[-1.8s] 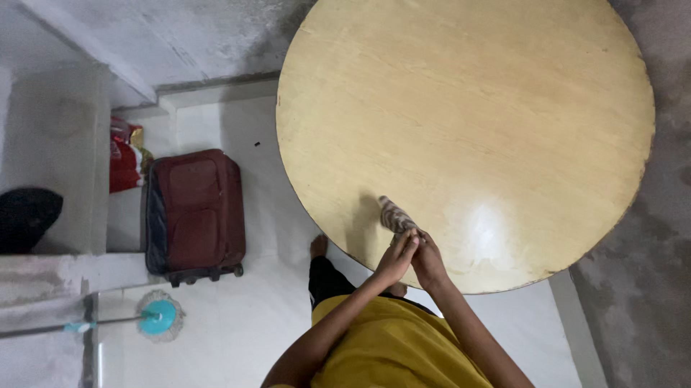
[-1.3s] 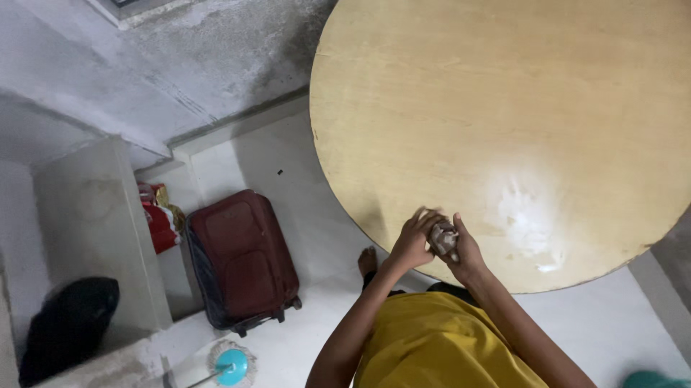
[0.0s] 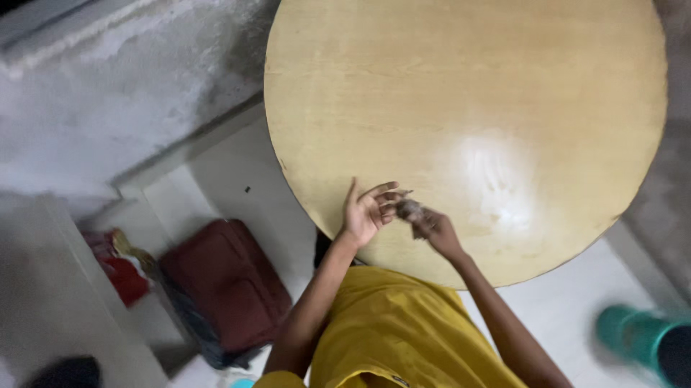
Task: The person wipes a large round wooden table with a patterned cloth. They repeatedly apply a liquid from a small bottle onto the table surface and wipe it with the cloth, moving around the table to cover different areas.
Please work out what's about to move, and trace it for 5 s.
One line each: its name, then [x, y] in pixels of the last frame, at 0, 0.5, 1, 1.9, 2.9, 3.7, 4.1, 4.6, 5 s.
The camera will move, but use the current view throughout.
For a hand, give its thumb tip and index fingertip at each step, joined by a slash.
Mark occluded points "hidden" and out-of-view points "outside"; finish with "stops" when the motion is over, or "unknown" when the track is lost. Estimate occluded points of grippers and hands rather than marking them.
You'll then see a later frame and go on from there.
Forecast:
brown chevron-patterned cloth: [412, 212] [376, 168] [342, 196] [372, 181] [355, 150] [325, 195] [323, 180] [358, 58] [314, 106]
left hand: [357, 182]/[397, 189] [367, 149]/[375, 139] [348, 190]/[346, 191] [324, 164]/[325, 160] [285, 139]/[281, 136] [296, 183]/[312, 173] [314, 140]/[318, 140] [307, 27]/[313, 25] [248, 129]/[252, 120]
right hand: [411, 218]/[411, 224] [376, 152]/[369, 170] [362, 176]/[363, 163] [416, 186]/[397, 186] [393, 185]/[397, 180] [328, 205]/[334, 197] [332, 192]/[338, 183] [364, 106]/[366, 102] [298, 201]/[302, 197]

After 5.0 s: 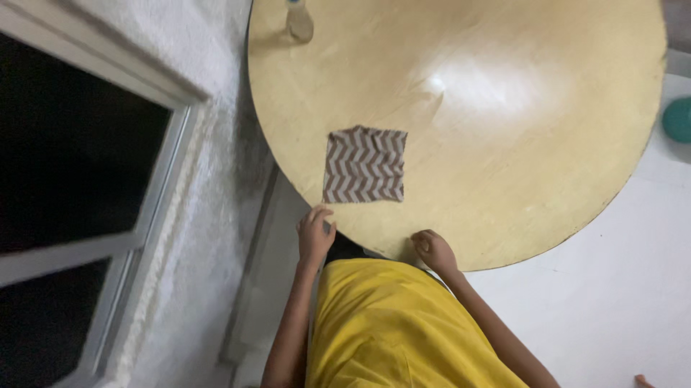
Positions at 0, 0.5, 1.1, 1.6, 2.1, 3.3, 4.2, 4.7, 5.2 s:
brown chevron-patterned cloth: [365, 165] [354, 170] [365, 173] [371, 171] [442, 64] [378, 165] [371, 161] [372, 176] [368, 177]
left hand: [335, 226]/[331, 216] [340, 218]/[338, 194] [344, 175]/[323, 158] [345, 150]/[340, 143] outside [342, 153]/[338, 145] [349, 202]/[349, 177] [360, 222]/[356, 200] [365, 200]/[366, 178]
right hand: [416, 244]/[414, 237] [377, 223]/[374, 198] [395, 187]/[410, 170] [399, 158]/[397, 158] [531, 51]/[525, 29] [429, 188]/[427, 184] [391, 217]/[387, 192] [411, 242]/[404, 218] [383, 215]/[381, 190]

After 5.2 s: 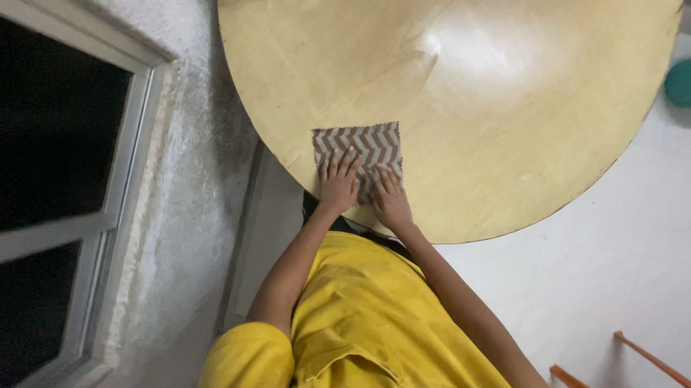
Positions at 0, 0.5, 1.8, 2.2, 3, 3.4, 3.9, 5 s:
brown chevron-patterned cloth: [358, 160] [360, 77] [423, 178] [408, 187] [333, 55] [328, 122] [330, 115] [332, 56]
clear spray bottle with blue nozzle: outside outside outside outside outside outside outside [345, 20]
left hand: [355, 184]/[357, 160] [352, 87]/[358, 60] [411, 210]/[432, 184] [379, 211]/[394, 188] [317, 83]/[315, 48] [317, 160]/[312, 120] [335, 153]/[341, 120] [354, 74]/[365, 43]
right hand: [374, 199]/[372, 174] [356, 93]/[365, 71] [423, 210]/[436, 191] [407, 227]/[413, 205] [340, 96]/[343, 71] [338, 174]/[342, 149] [352, 173]/[364, 156] [345, 10]/[361, 5]

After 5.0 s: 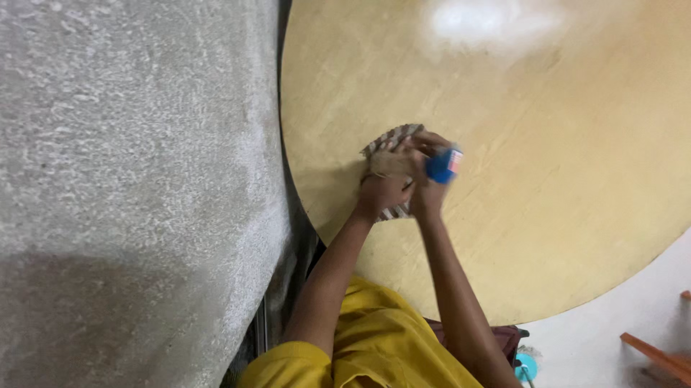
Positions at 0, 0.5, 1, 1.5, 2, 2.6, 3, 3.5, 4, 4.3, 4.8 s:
brown chevron-patterned cloth: [393, 167] [408, 172] [412, 168] [412, 169] [409, 168] [405, 174] [413, 166] [408, 177] [395, 184] [393, 196] [403, 188]
clear spray bottle with blue nozzle: [413, 165] [450, 241] [438, 232] [436, 239] [432, 233] [477, 267] [503, 261] [512, 260] stops
left hand: [418, 184]/[427, 154] [417, 180]/[422, 148] [415, 168]/[426, 145] [413, 168]/[425, 144] [410, 167]/[423, 142] [411, 176]/[417, 150] [391, 226]/[390, 197] [374, 227]/[378, 205] [355, 219]/[361, 210] [354, 230]/[351, 224] [395, 165]/[389, 134]
right hand: [414, 155]/[427, 140] [443, 215]/[444, 214] [430, 200]/[435, 211] [428, 206]/[433, 208] [420, 200]/[426, 210] [478, 243]/[475, 244] [491, 252]/[517, 243] [423, 272]/[429, 258] [423, 235]/[430, 225] [420, 258]/[425, 249] [427, 185]/[441, 161]

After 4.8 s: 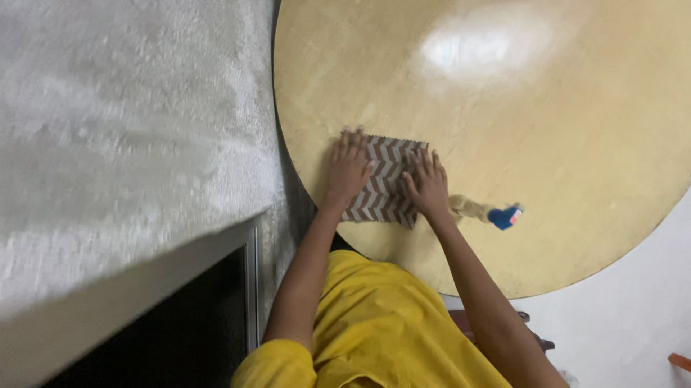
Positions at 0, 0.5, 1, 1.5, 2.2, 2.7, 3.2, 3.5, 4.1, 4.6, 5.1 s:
brown chevron-patterned cloth: [383, 179] [387, 130] [384, 109] [384, 109] [388, 105] [378, 110] stops
left hand: [374, 161]/[364, 135] [383, 111]/[376, 83] [373, 156]/[362, 127] [366, 172]/[354, 146] [390, 119]/[388, 94] [383, 124]/[381, 99] [382, 122]/[381, 96] stops
right hand: [406, 175]/[414, 153] [402, 126]/[410, 104] [404, 161]/[411, 138] [421, 182]/[427, 160] [393, 121]/[397, 98] [387, 125]/[393, 102] [387, 124]/[391, 100] [387, 122]/[391, 99] stops

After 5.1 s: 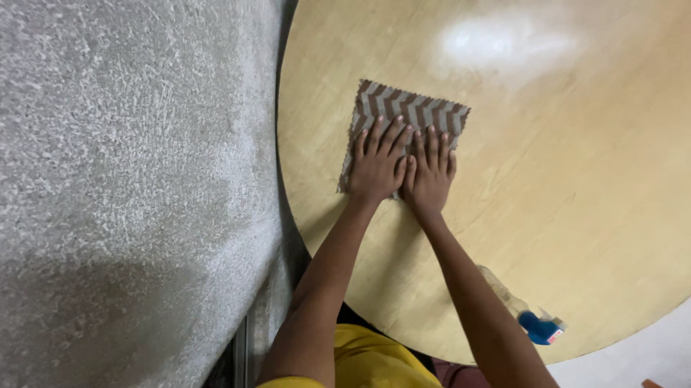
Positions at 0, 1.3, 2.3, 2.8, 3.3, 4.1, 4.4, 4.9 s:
brown chevron-patterned cloth: [403, 141] [403, 139] [360, 103] [382, 289] [413, 265] outside [389, 78] [447, 202]
left hand: [406, 156]/[408, 124] [406, 155]/[407, 123] [361, 119]/[353, 88] [383, 293]/[383, 265] [411, 248]/[418, 219] outside [384, 77]/[376, 42] [447, 200]/[452, 171]
right hand: [413, 156]/[421, 130] [410, 155]/[418, 128] [369, 115]/[370, 84] [390, 291]/[398, 265] [415, 250]/[426, 225] outside [389, 81]/[397, 49] [452, 200]/[465, 177]

